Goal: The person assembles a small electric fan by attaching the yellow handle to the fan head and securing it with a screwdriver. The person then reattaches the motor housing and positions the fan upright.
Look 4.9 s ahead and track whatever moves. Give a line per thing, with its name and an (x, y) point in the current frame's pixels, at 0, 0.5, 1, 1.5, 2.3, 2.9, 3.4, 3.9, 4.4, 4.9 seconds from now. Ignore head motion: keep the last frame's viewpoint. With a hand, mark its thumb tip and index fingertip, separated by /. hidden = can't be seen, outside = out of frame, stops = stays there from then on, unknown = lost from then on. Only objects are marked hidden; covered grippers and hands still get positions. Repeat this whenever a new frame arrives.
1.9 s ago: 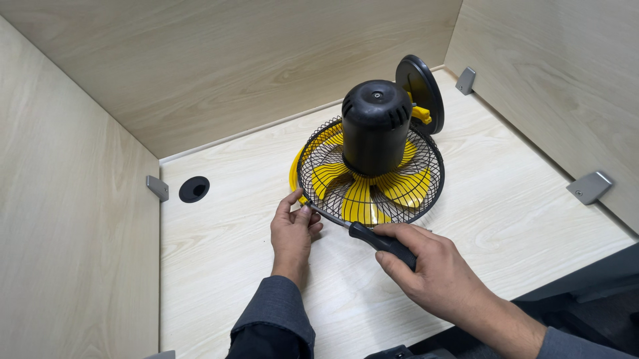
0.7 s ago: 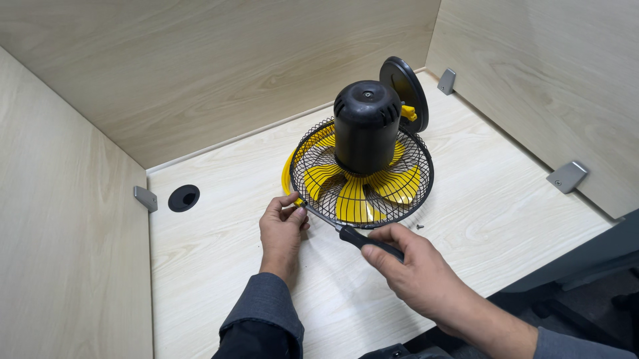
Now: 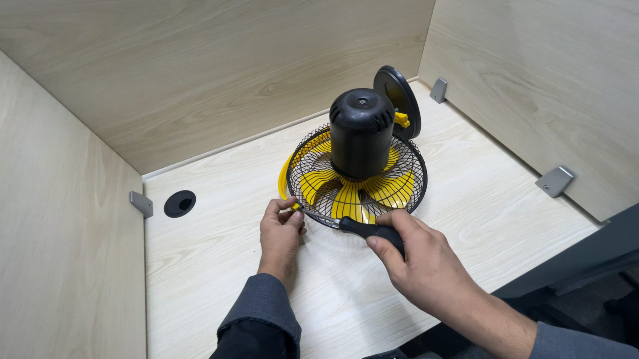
black-handled screwdriver: (355, 227) (351, 232) (348, 236) (345, 233) (348, 227) (344, 234) (342, 233) (343, 232) (341, 236) (339, 235)
curved yellow fan handle: (294, 157) (294, 155) (294, 155) (296, 154) (297, 144) (299, 136) (299, 137) (298, 137) (299, 134) (296, 130)
left hand: (302, 213)/(300, 200) (303, 213)/(301, 201) (303, 212)/(302, 200) (303, 211)/(301, 198) (279, 194)/(290, 195) (291, 188)/(300, 194) (290, 189)/(298, 194) (291, 192)/(299, 198) (289, 189)/(297, 194) (288, 187)/(297, 192)
right hand: (373, 246)/(381, 236) (374, 249)/(385, 242) (372, 259)/(379, 259) (368, 252)/(379, 257) (364, 232)/(376, 237) (353, 248)/(366, 256) (352, 262)/(363, 240) (355, 261)/(364, 237) (347, 265)/(361, 239) (346, 244)/(352, 243)

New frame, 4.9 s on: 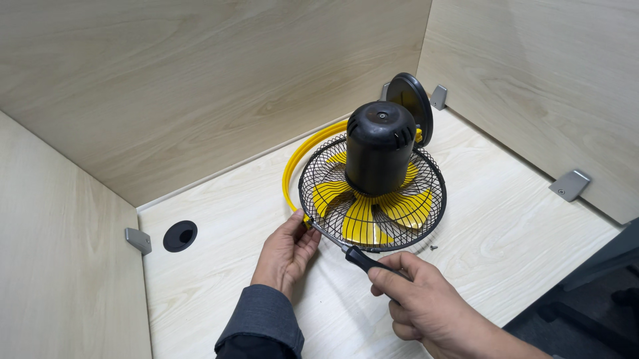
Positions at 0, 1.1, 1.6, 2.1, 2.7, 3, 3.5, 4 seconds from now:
right hand: (372, 270)/(375, 266) (391, 264)/(394, 272) (383, 286)/(390, 252) (378, 295)/(388, 261) (383, 271)/(392, 272) (391, 297)/(392, 258) (395, 250)/(401, 273) (394, 284)/(401, 262)

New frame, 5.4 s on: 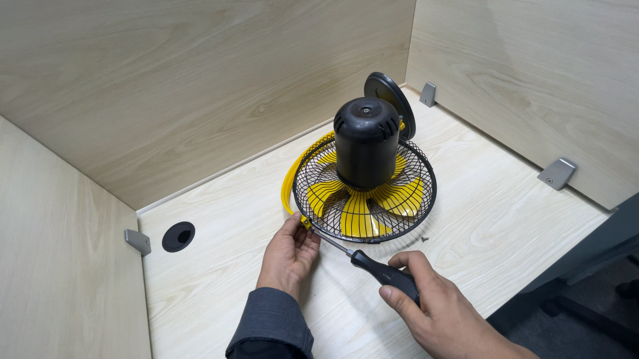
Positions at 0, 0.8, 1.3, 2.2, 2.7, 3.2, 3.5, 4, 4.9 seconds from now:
curved yellow fan handle: (301, 159) (301, 159) (301, 159) (296, 150) (296, 151) (297, 148) (299, 149) (298, 149) (294, 145)
right hand: (382, 287)/(392, 267) (383, 289)/(393, 271) (388, 293)/(395, 288) (389, 292)/(395, 274) (392, 279)/(399, 278) (413, 261)/(413, 282) (412, 266)/(421, 277) (402, 273)/(410, 283) (393, 265)/(407, 263)

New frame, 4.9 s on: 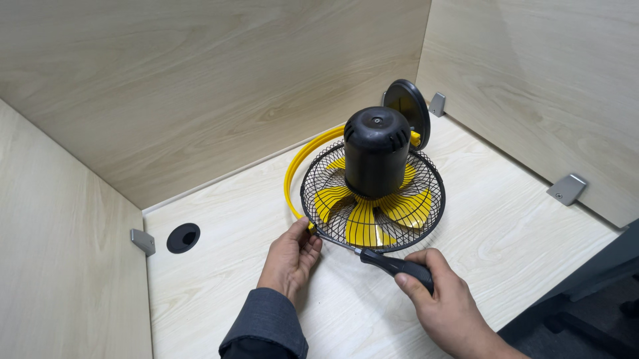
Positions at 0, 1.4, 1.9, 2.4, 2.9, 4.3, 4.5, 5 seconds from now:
black-handled screwdriver: (375, 259) (373, 275) (374, 267) (368, 278) (371, 273) (373, 270) (370, 274) (376, 274)
curved yellow fan handle: (305, 151) (303, 162) stops
right hand: (400, 275)/(414, 273) (394, 298)/(399, 288) (400, 291)/(406, 267) (392, 312)/(406, 287) (400, 295)/(408, 285) (396, 279)/(396, 288) (393, 301)/(406, 280) (402, 293)/(408, 287)

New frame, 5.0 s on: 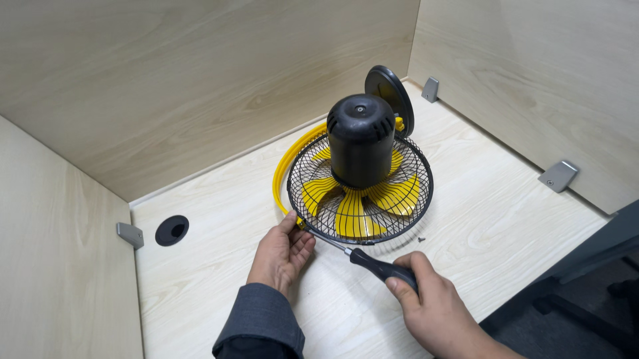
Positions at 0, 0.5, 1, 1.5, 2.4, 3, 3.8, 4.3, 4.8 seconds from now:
right hand: (392, 281)/(399, 274) (394, 291)/(404, 262) (398, 267)/(399, 286) (395, 291)/(405, 274) (388, 292)/(396, 263) (389, 286)/(393, 291) (388, 288)/(397, 291) (387, 286)/(396, 280) (389, 292)/(394, 278)

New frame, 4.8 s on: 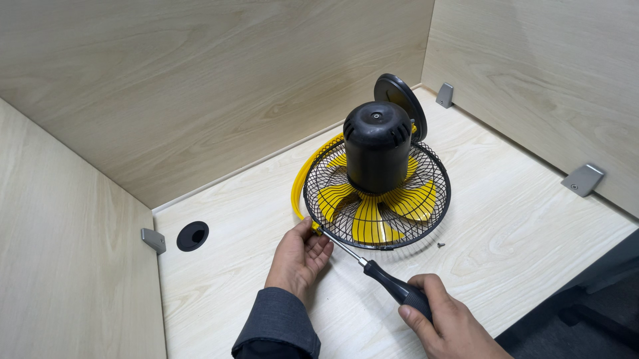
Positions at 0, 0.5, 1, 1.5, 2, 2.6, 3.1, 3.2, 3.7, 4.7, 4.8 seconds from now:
black-handled screwdriver: (378, 273) (379, 275) (379, 273) (378, 265) (374, 269) (369, 270) (371, 268) (366, 270) (482, 218) (485, 168) (485, 168)
small black and yellow electric fan: (377, 176) (377, 176) (376, 176) (374, 176) (376, 178) (377, 178) (374, 177) (374, 177) (373, 175) (346, 188) (345, 190)
curved yellow fan handle: (310, 161) (308, 162) (308, 162) (307, 162) (307, 163) (307, 163) (306, 163) (306, 162) (306, 162) (285, 186) (284, 186)
left hand: (307, 220)/(319, 224) (306, 220)/(318, 223) (306, 221)/(318, 223) (307, 219)/(319, 224) (306, 221)/(319, 223) (306, 220)/(317, 226) (306, 220)/(319, 225) (306, 219)/(319, 224) (304, 215)/(314, 219) (275, 208)/(288, 216) (274, 209)/(285, 215)
right hand: (405, 301)/(411, 286) (403, 301)/(412, 295) (406, 305)/(410, 286) (408, 302)/(410, 269) (398, 290)/(400, 287) (389, 285)/(396, 288) (394, 304)/(402, 276) (385, 297)/(397, 283) (520, 236)/(497, 234) (436, 124)/(441, 125) (419, 94)/(420, 110)

